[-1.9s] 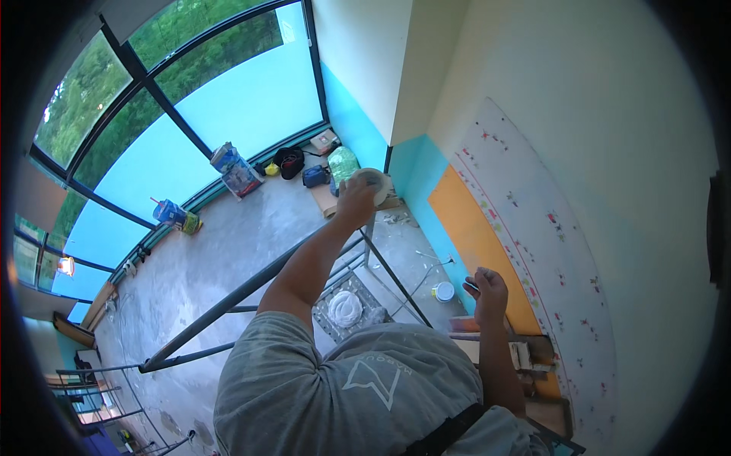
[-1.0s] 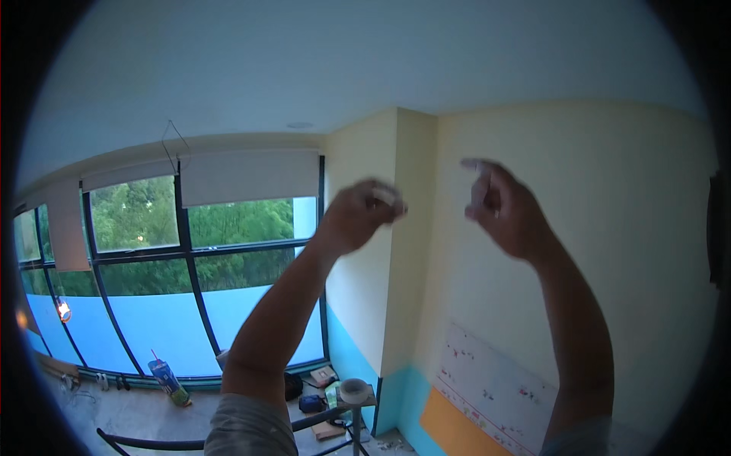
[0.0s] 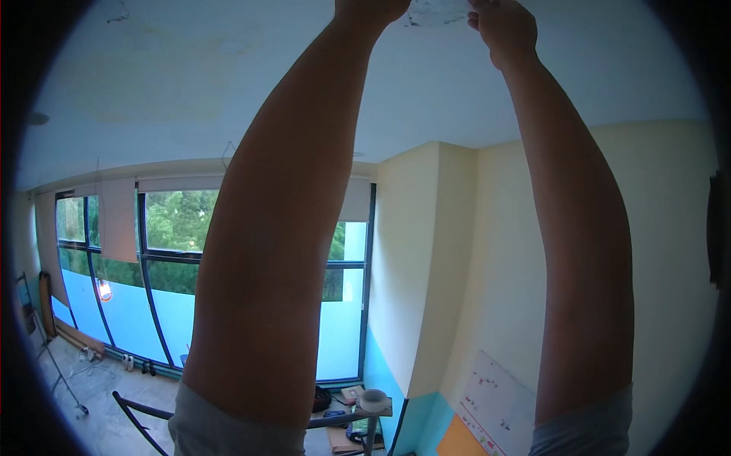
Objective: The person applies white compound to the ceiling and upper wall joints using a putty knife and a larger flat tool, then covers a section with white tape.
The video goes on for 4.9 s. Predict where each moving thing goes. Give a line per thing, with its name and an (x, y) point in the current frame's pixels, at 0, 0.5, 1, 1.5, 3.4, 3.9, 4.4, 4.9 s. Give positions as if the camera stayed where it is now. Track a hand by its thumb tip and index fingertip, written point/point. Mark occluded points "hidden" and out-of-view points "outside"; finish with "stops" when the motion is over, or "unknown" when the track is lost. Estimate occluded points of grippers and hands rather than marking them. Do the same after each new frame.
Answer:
roll of white mesh tape: (372, 399) (372, 399) (372, 399) (372, 399) (372, 399) (372, 399) (374, 398) (399, 354)
strip of white mesh tape: (440, 9) (432, 6) (426, 5) (420, 4) hidden hidden hidden hidden
right hand: outside/(472, 3) outside outside outside unknown

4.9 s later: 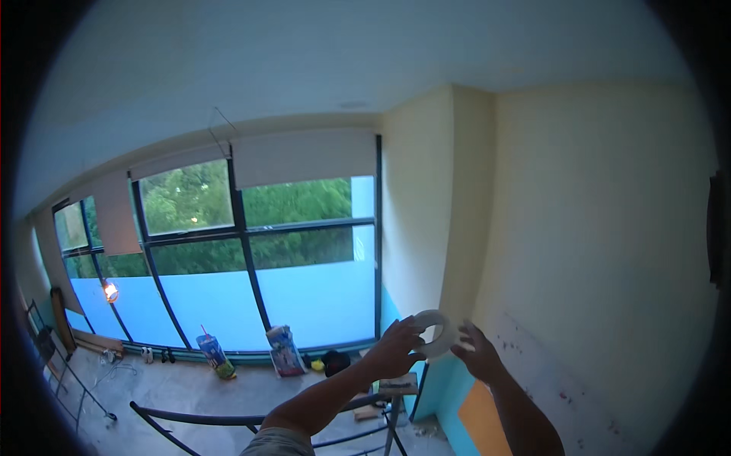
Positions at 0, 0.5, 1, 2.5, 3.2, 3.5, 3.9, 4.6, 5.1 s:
roll of white mesh tape: (432, 333) (378, 213) outside (456, 422) (479, 445) (478, 442) (477, 445) (451, 414) (391, 378)
dark metal scraper with pale handle: (397, 384) (397, 384) (397, 384) (399, 376) (459, 414) (469, 431) (460, 430) (395, 430) (318, 442)
left hand: (422, 356)/(421, 345) (384, 255)/(367, 224) outside (422, 404)/(419, 386) (445, 415)/(460, 415) (454, 434)/(470, 433) (445, 432)/(460, 431) (388, 431)/(393, 428) (317, 444)/(312, 439)
right hand: (452, 348)/(465, 324) (412, 177)/(413, 180) outside (462, 423)/(472, 410) (479, 448)/(495, 435) (476, 448)/(491, 430) (475, 452)/(490, 433) (448, 423)/(457, 402) (392, 385)/(387, 376)

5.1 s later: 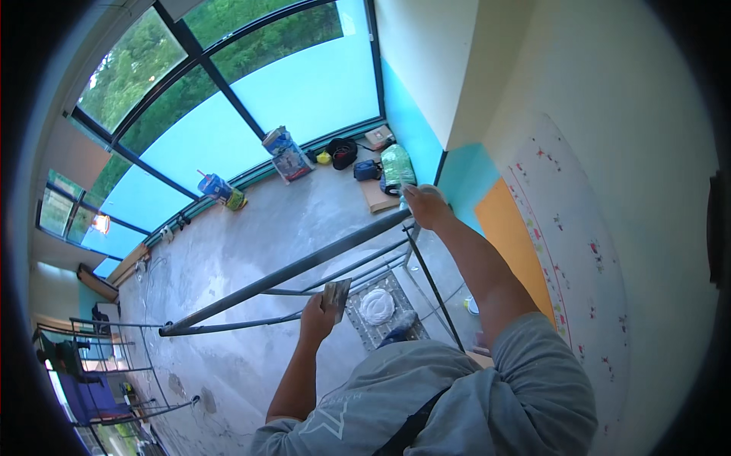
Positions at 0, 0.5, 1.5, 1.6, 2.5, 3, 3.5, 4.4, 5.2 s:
roll of white mesh tape: (415, 198) (430, 200) (427, 211) stops
dark metal scraper with pale handle: (336, 298) (358, 256) hidden hidden hidden hidden hidden hidden hidden
left hand: (336, 305)/(328, 297) (344, 240)/(332, 223) unknown
right hand: (415, 203)/(407, 189) (438, 179)/(440, 168) unknown

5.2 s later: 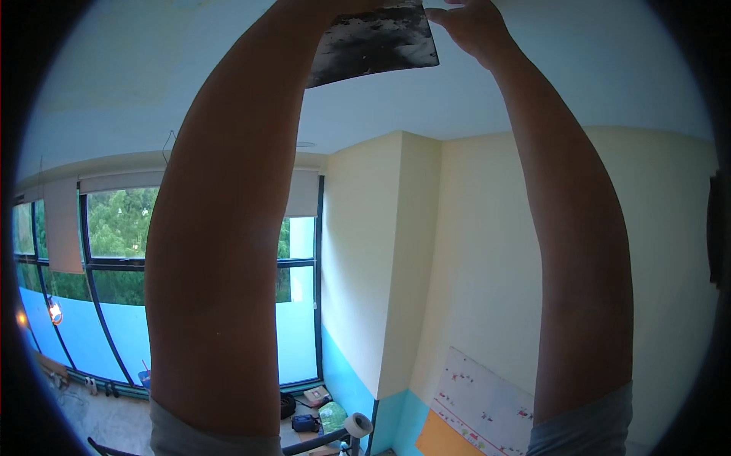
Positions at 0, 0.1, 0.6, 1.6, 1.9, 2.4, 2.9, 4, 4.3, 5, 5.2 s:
dark metal scraper with pale handle: (375, 40) (372, 43) (376, 50) (400, 67) (456, 265) outside outside hidden hidden hidden hidden
left hand: outside outside outside (406, 7)/outside (476, 229)/(467, 208) outside outside unknown
right hand: (435, 12)/outside (436, 12)/outside (446, 16)/(465, 3) (461, 46)/(480, 17) (530, 208)/(544, 214) unknown

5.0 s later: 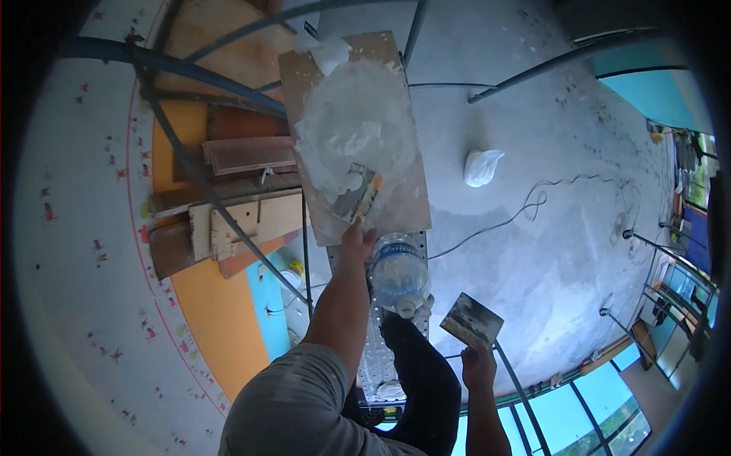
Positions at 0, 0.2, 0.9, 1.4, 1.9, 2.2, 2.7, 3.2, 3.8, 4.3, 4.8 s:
dark metal scraper with pale handle: (472, 321) (484, 319) (487, 310) (493, 270) (510, 279) hidden hidden hidden outside outside outside
wide scraper with orange handle: (358, 194) (358, 194) (349, 164) (311, 150) hidden hidden hidden hidden hidden hidden hidden
left hand: (357, 217)/(363, 218) (360, 208)/(369, 212) (355, 183)/(343, 173) (312, 165)/(306, 155) (257, 447)/(185, 419) unknown
right hand: (466, 352)/(475, 343) (477, 345)/(481, 341) (484, 337)/(486, 334) (519, 276)/(510, 265) (589, 273)/(531, 224) unknown

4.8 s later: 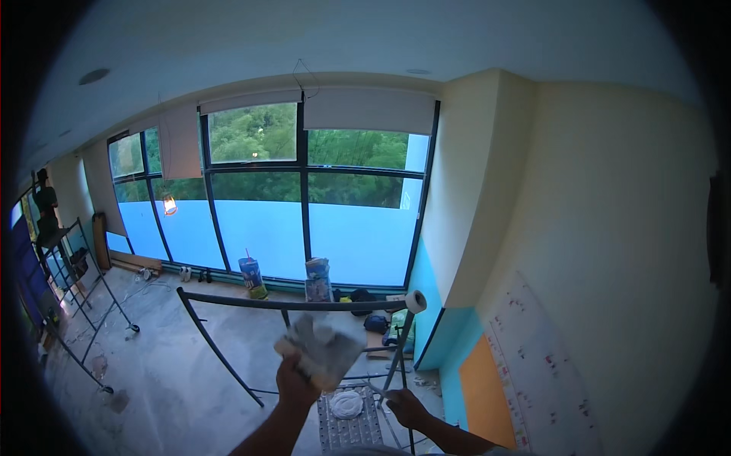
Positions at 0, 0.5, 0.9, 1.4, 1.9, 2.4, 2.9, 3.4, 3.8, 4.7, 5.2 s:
dark metal scraper with pale handle: (383, 394) (462, 386) (507, 422) (510, 448) (509, 442) (511, 442) (517, 445) (514, 423) (514, 355) (487, 323) (501, 313)
wide scraper with orange handle: (320, 351) (448, 90) outside outside outside outside (504, 0) (468, 26) (494, 270) (419, 295) (427, 302)
left hand: (297, 354)/(308, 338) (476, 102)/(463, 93) outside outside (623, 7)/outside outside outside (452, 17)/(457, 17) (486, 276)/(481, 271) (410, 308)/(410, 301) (412, 314)/(425, 303)
right hand: (386, 406)/(384, 397) (460, 398)/(466, 388) (503, 429)/(507, 425) (512, 438)/(516, 436) (513, 436)/(518, 435) (514, 434)/(519, 432) (515, 436)/(521, 433) (523, 424)/(524, 417) (527, 363)/(523, 353) (503, 325)/(495, 316) (515, 316)/(514, 312)

